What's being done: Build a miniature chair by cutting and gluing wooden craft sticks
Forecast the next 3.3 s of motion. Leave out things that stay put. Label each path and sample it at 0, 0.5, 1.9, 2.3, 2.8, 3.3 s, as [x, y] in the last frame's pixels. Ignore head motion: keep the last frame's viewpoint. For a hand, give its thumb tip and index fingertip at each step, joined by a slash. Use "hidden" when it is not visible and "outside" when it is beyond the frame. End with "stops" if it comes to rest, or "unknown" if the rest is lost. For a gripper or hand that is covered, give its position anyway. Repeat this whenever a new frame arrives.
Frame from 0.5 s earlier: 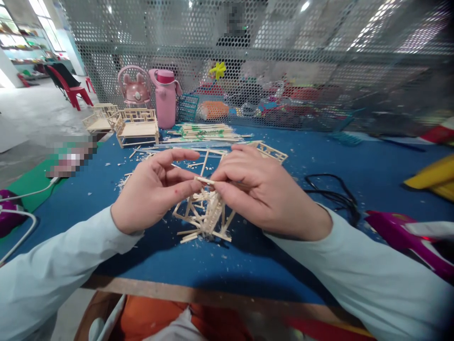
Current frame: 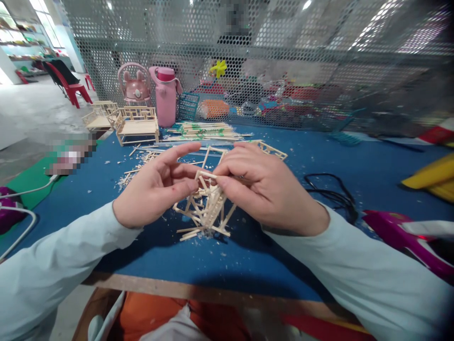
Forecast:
partly built wooden stick chair: [209, 204] [209, 204] [204, 179] [197, 178] [194, 175] [194, 178]
blue hot glue gun: hidden hidden [265, 170] [265, 170] [265, 170] [257, 164]
left hand: [204, 185]/[203, 147] [206, 183]/[197, 151] [188, 169]/[193, 173] [193, 162]/[196, 171] [150, 139]/[151, 140] [185, 180]/[185, 178]
right hand: [219, 176]/[217, 190] [217, 177]/[216, 191] [231, 179]/[220, 184] [214, 186]/[216, 186] [282, 139]/[284, 158] [256, 174]/[253, 164]

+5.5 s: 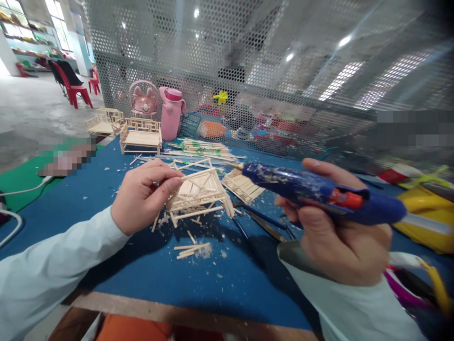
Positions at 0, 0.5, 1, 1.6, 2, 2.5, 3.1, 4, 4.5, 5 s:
partly built wooden stick chair: [200, 192] [201, 193] [207, 198] [209, 194] [216, 195] [215, 205] [220, 213] [218, 213] [215, 188] [199, 189]
left hand: [178, 178]/[184, 183] [180, 180]/[186, 183] [186, 187]/[193, 189] [190, 189]/[196, 191] [189, 187]/[196, 190] [190, 205]/[190, 198] [208, 207]/[184, 173] [193, 212]/[189, 186] [196, 171]/[196, 182] [188, 186]/[194, 175]

